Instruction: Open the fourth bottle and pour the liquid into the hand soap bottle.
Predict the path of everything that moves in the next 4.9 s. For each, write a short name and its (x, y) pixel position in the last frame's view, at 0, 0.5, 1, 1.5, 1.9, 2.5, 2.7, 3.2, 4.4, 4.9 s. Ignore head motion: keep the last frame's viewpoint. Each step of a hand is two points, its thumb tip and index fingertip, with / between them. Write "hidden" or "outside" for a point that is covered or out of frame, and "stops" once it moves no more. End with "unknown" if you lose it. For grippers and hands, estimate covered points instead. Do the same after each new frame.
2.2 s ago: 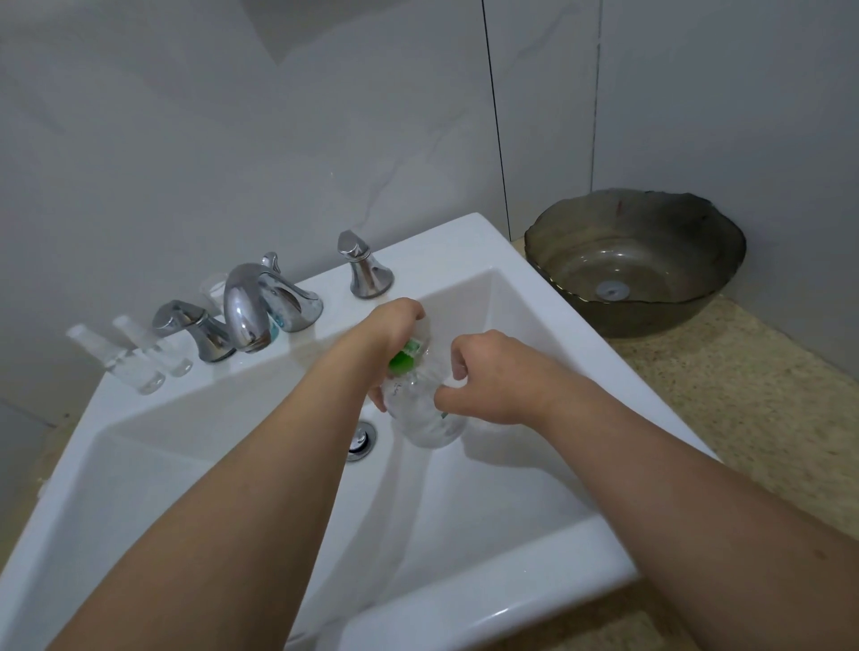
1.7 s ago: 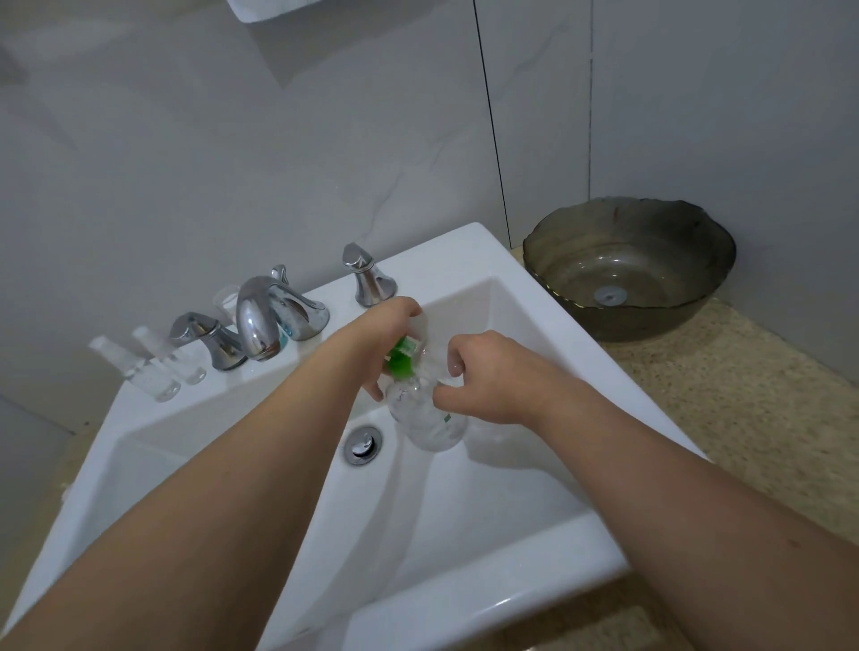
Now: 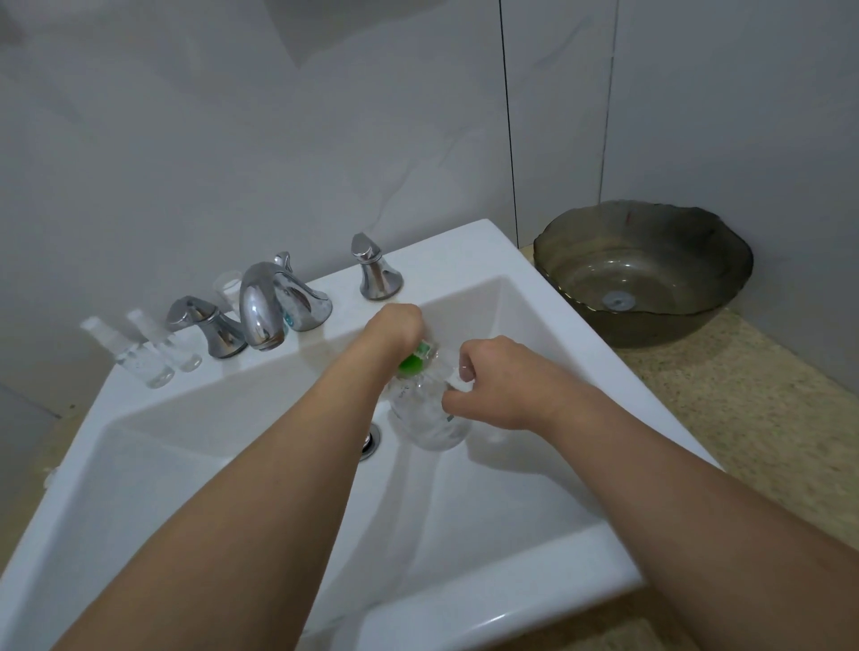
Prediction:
small clear bottle: (463, 384) (464, 379) (466, 384) (464, 384) (461, 378) (464, 383) (464, 382) (467, 384) (465, 385) (486, 397)
right hand: (444, 392)/(468, 380) (441, 385)/(464, 371) (444, 390)/(470, 378) (444, 389)/(467, 375) (441, 385)/(465, 374) (444, 391)/(467, 377) (442, 388)/(465, 374) (445, 391)/(470, 379) (442, 393)/(467, 380) (448, 405)/(470, 409)

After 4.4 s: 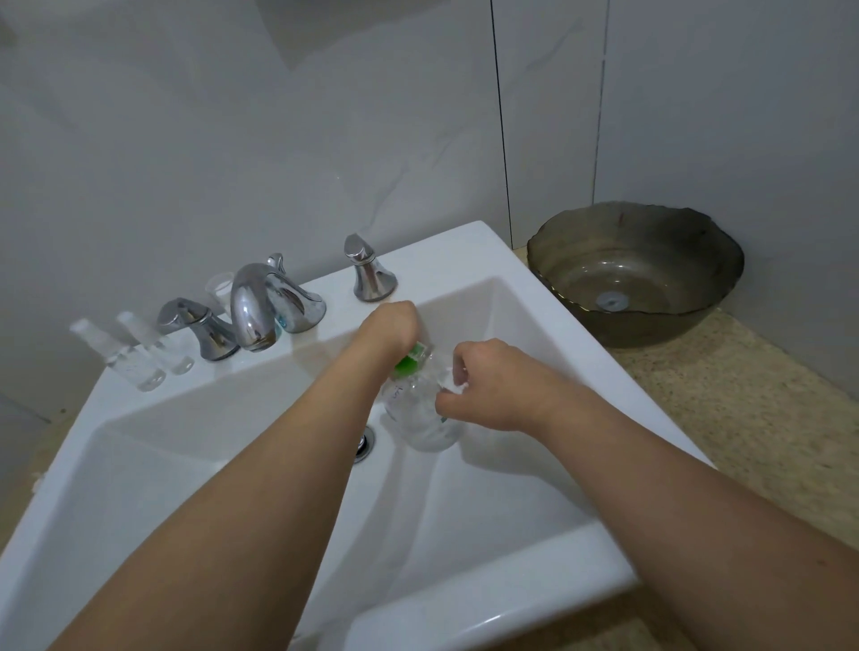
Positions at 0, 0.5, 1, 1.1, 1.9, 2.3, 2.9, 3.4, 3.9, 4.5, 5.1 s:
small clear bottle: (459, 387) (480, 399) (473, 391) stops
right hand: (436, 395)/(461, 382) (443, 407)/(465, 410) (441, 393)/(462, 398) (440, 393)/(463, 398) (438, 399)/(462, 401) (435, 393)/(462, 397) (434, 405)/(457, 407) (433, 397)/(459, 398) (432, 406)/(455, 407) stops

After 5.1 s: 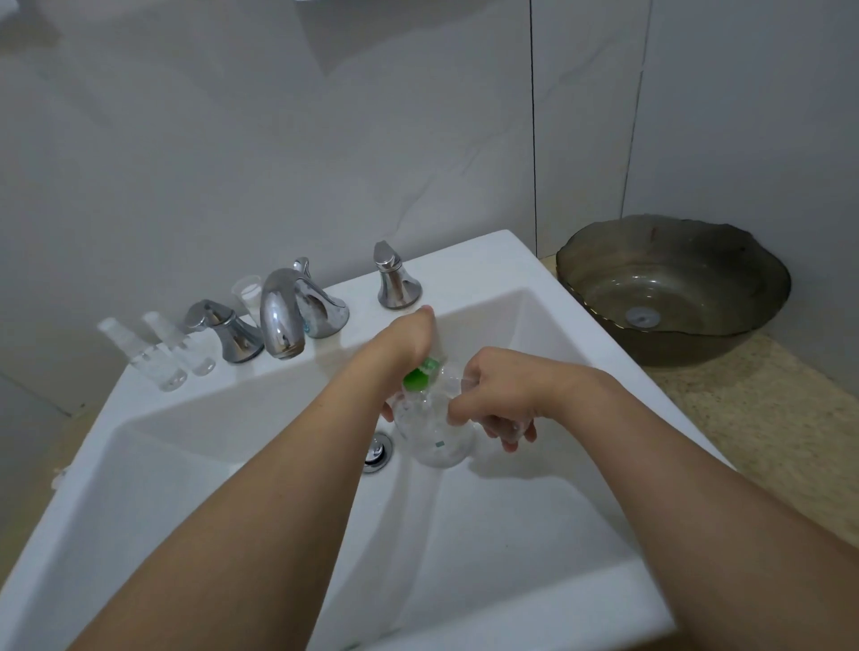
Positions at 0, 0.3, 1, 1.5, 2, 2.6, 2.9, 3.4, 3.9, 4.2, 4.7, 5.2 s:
left hand: (421, 317)/(424, 361) (417, 317)/(423, 361) (420, 288)/(407, 347) (407, 316)/(420, 361) (423, 307)/(415, 354) (423, 315)/(430, 356) (425, 319)/(430, 360) (431, 318)/(427, 357) (424, 315)/(431, 359) (427, 326)/(433, 366) stops

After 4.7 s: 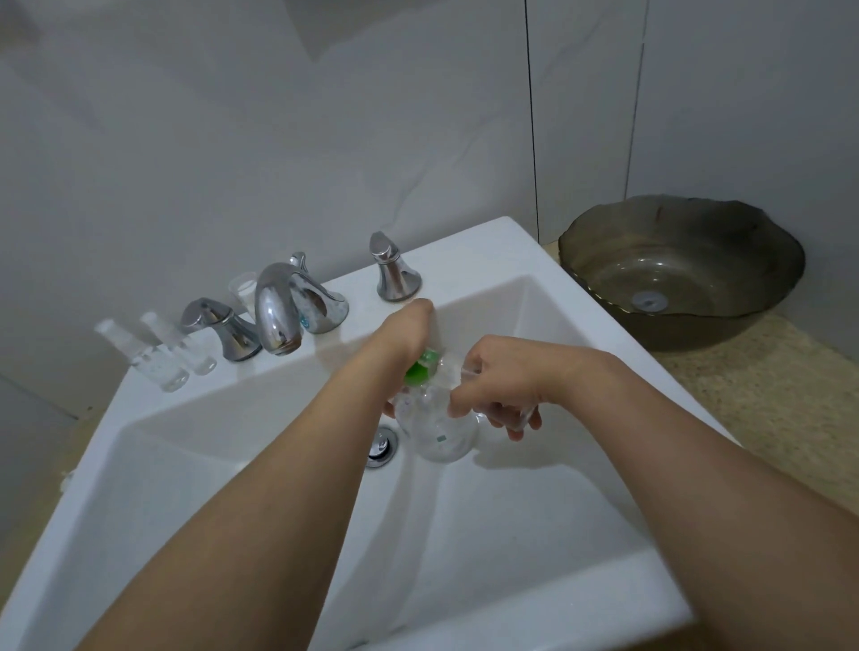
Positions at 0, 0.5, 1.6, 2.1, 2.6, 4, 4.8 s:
left hand: (424, 310)/(436, 352) (426, 316)/(439, 352) (412, 323)/(427, 338) (421, 302)/(423, 344) (414, 310)/(427, 339) (418, 315)/(429, 350) (401, 319)/(414, 347)

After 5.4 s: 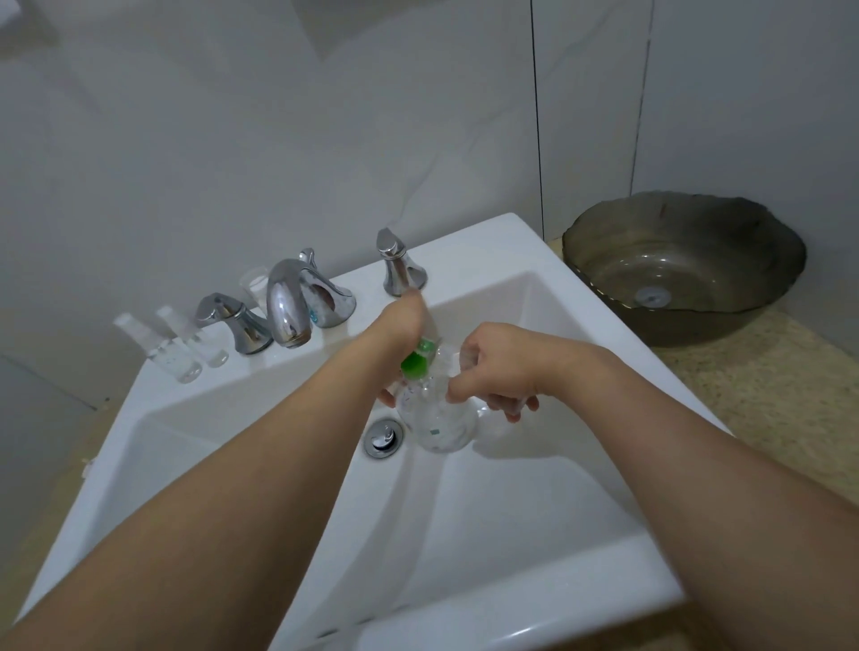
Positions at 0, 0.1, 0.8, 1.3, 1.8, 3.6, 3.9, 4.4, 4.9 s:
left hand: (412, 299)/(425, 344) (412, 273)/(415, 334) (397, 317)/(419, 336) (410, 288)/(419, 341) (384, 295)/(405, 328) (406, 317)/(419, 345) (410, 309)/(422, 348) (400, 303)/(420, 344) (408, 279)/(418, 341)

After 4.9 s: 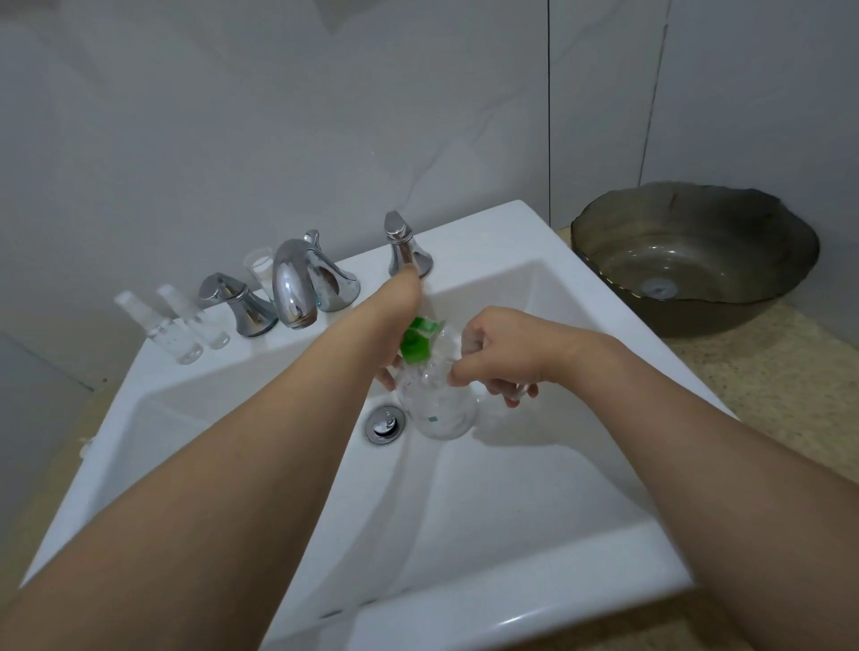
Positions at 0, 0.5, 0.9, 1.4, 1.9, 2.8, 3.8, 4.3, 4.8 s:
small clear bottle: (494, 369) (495, 374) (497, 378) (495, 380) (492, 382) (484, 380) stops
left hand: (415, 264)/(422, 328) (393, 297)/(414, 328) (405, 282)/(424, 331) (404, 296)/(418, 337) (404, 301)/(424, 332) (401, 302)/(420, 329) (406, 291)/(422, 331) (415, 292)/(429, 334) (415, 287)/(422, 342)
right hand: (454, 377)/(481, 372) (458, 385)/(481, 387) (457, 387)/(478, 388) (453, 390)/(474, 392) (455, 392)/(482, 393) (441, 396)/(465, 368) (443, 396)/(478, 388) (445, 392)/(482, 373) (442, 385)/(481, 366)

